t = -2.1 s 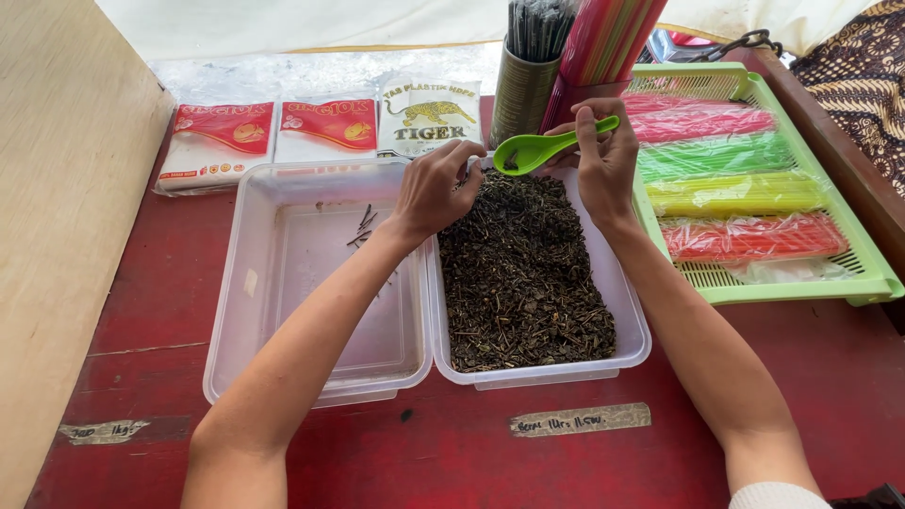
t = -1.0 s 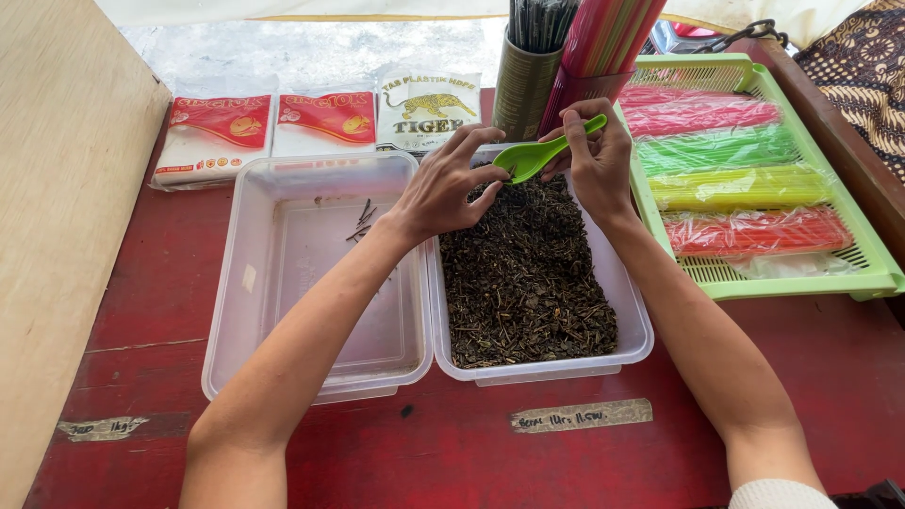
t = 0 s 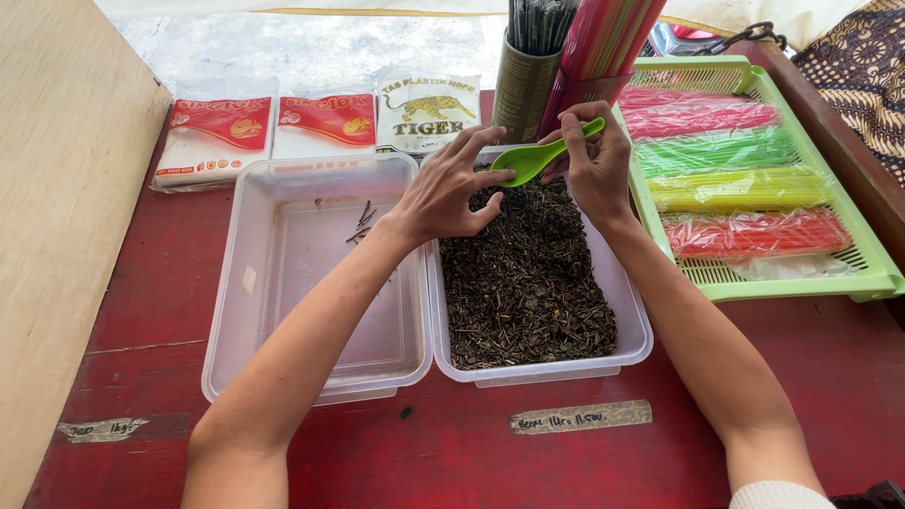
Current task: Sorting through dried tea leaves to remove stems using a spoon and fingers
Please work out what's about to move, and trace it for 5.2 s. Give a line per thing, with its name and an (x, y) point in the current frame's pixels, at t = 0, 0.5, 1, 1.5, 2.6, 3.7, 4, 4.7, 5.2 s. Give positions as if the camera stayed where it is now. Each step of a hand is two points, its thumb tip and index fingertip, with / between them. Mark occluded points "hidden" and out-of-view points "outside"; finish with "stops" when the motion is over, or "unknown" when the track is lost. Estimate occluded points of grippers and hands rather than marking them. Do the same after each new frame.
left hand: (495, 197)/(515, 179) (481, 183)/(511, 167) (481, 185)/(513, 172) (486, 192)/(514, 181) (495, 190)/(507, 178) (483, 208)/(501, 205) (483, 206)/(509, 195) (485, 198)/(510, 183) (488, 201)/(510, 199)

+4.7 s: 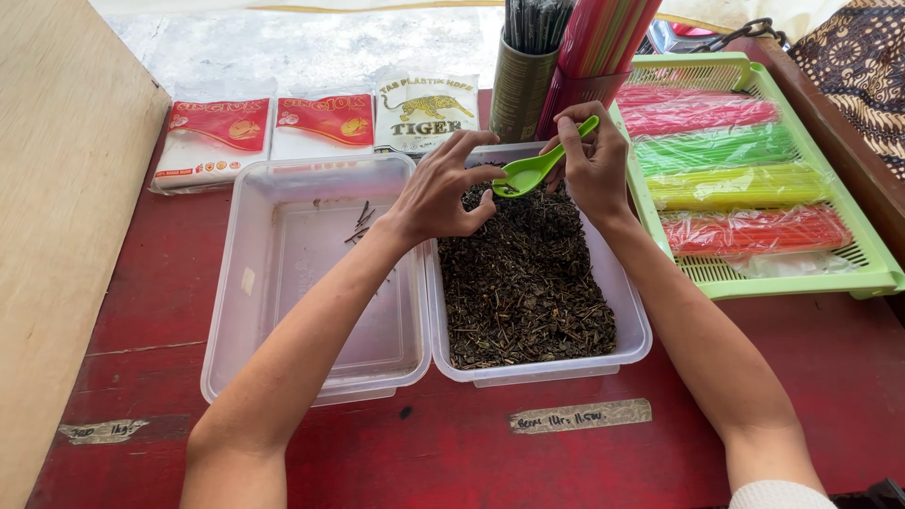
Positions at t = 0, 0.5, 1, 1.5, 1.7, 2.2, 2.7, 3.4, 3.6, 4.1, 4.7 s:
left hand: (482, 197)/(508, 182) (486, 200)/(508, 198) (489, 204)/(514, 193) (492, 198)/(509, 192) (489, 190)/(509, 187) (492, 183)/(500, 181) (484, 173)/(487, 173) (488, 178)/(487, 178) (491, 184)/(491, 181) (501, 195)/(504, 192) (492, 199)/(506, 194)
right hand: (567, 118)/(559, 119) (566, 120)/(557, 120) (566, 120)/(557, 120) (570, 118)/(562, 118) (573, 116)/(564, 118) (573, 118)/(564, 121) (543, 145)/(538, 141) (572, 124)/(565, 122) (565, 128)/(556, 128) stops

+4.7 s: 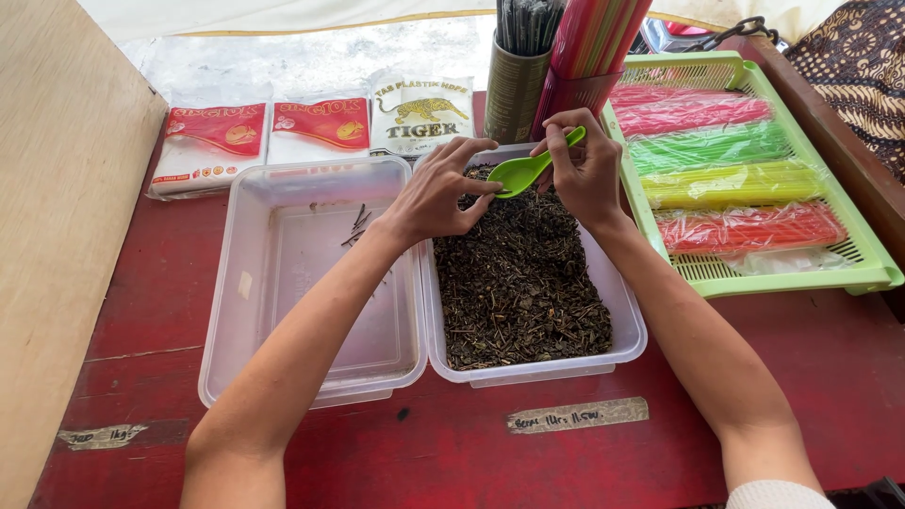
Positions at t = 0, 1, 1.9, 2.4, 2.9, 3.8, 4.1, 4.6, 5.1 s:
green plastic spoon: (530, 167) (531, 168) (531, 170) (530, 170) (536, 159) (538, 181) (535, 216) (521, 174) (547, 197)
short dried tea stem: hidden (495, 178) (465, 149) (381, 222) hidden hidden hidden hidden hidden
left hand: (486, 199)/(501, 194) (484, 181)/(492, 177) (463, 154)/(460, 145) (369, 224)/(372, 222) (451, 171)/(460, 169) (472, 176)/(478, 174) (473, 177)/(478, 177) (473, 173)/(477, 174) (480, 181)/(484, 180)
right hand: (557, 126)/(547, 129) (557, 127)/(547, 129) (558, 127)/(549, 129) (557, 130)/(548, 129) (555, 123)/(553, 110) (517, 171)/(519, 176) (516, 183)/(515, 189) (512, 153)/(510, 149) (531, 156)/(534, 157)

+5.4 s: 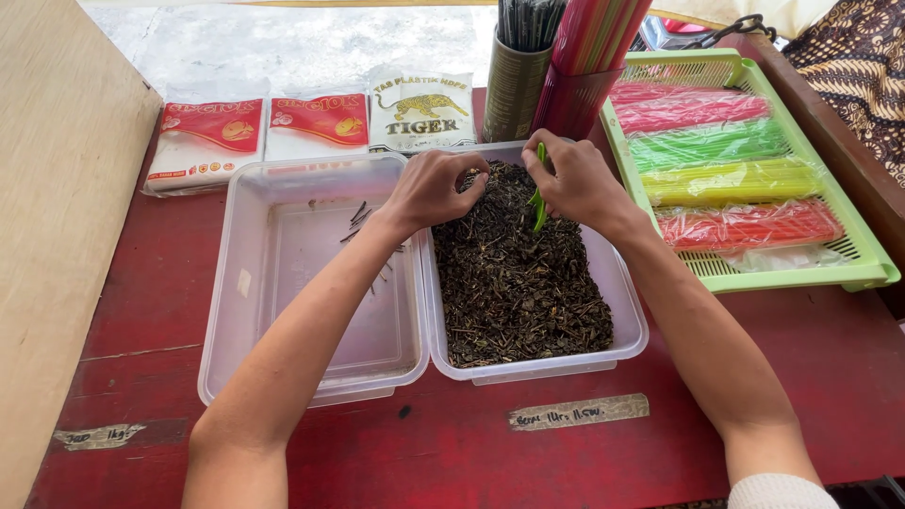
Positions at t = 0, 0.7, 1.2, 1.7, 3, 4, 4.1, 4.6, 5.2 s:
green plastic spoon: (539, 195) (502, 171) (524, 153) (536, 195) (533, 160) (535, 158) (533, 160) (505, 169) (502, 174)
long dark tea stem: hidden hidden hidden hidden (497, 175) (498, 174) (496, 173) (494, 151) (474, 135)
left hand: (484, 178)/(489, 177) (461, 158)/(482, 143) (460, 159)/(477, 150) (462, 160)/(477, 160) (481, 175)/(497, 157) (480, 174)/(490, 170) (479, 174)/(489, 172) (481, 159)/(489, 157) (468, 144)/(469, 142)
right hand: (527, 158)/(522, 161) (507, 153)/(505, 151) (529, 130)/(525, 132) (548, 138)/(534, 142) (567, 113)/(556, 115) (566, 113)/(554, 114) (563, 117)/(551, 118) (508, 166)/(509, 171) (528, 178)/(526, 174)

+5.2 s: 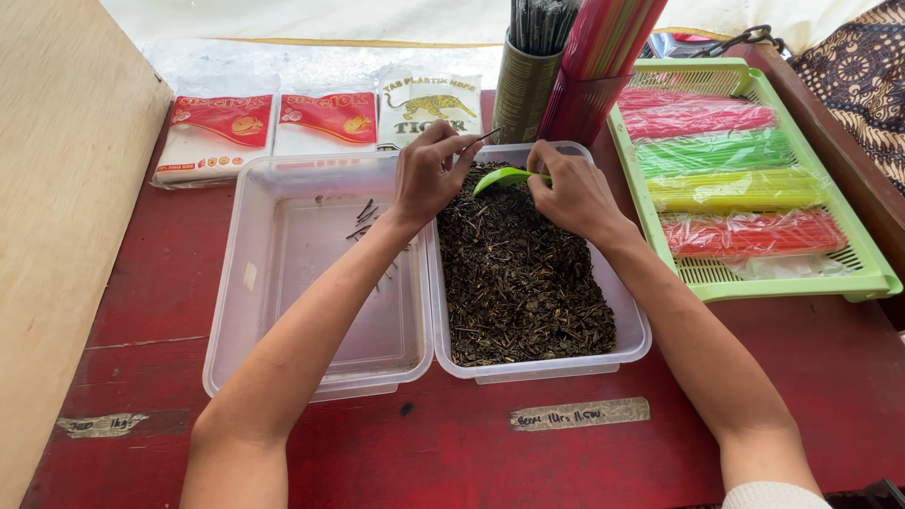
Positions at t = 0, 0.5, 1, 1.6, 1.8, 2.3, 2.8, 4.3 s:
green plastic spoon: (511, 175) (520, 157) (508, 181) (487, 216) (507, 210) (511, 245) (489, 233) (484, 310)
right hand: (536, 181)/(534, 177) (533, 166)/(529, 158) (526, 183)/(510, 174) (495, 210)/(489, 207) (512, 213)/(511, 206) (522, 244)/(521, 246) (496, 238)/(503, 227) (493, 326)/(499, 313)

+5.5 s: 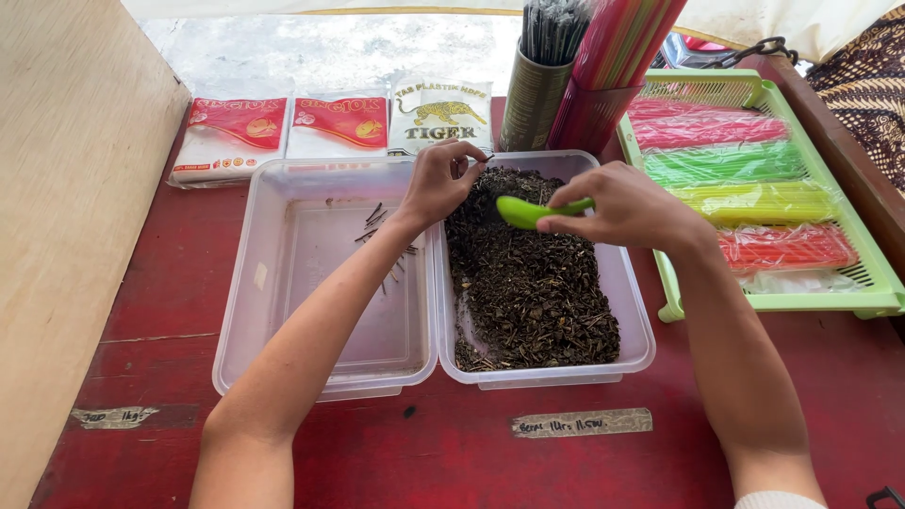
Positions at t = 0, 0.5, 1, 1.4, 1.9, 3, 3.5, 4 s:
green plastic spoon: (539, 213) (555, 300) (518, 240) (550, 162) (548, 164) (559, 156) (536, 171) (548, 177)
long dark tea stem: (489, 158) (489, 159) (490, 163) (493, 159) (490, 165) (465, 132) stops
left hand: (482, 166)/(487, 161) (483, 167)/(487, 162) (482, 169)/(488, 164) (483, 171)/(487, 162) (485, 176)/(487, 167) (464, 141)/(471, 138) stops
right hand: (541, 225)/(546, 222) (564, 308)/(582, 305) (521, 249)/(524, 238) (563, 176)/(553, 159) (554, 170)/(548, 158) (550, 144)/(560, 156) (538, 162)/(540, 164) (556, 163)/(554, 177)

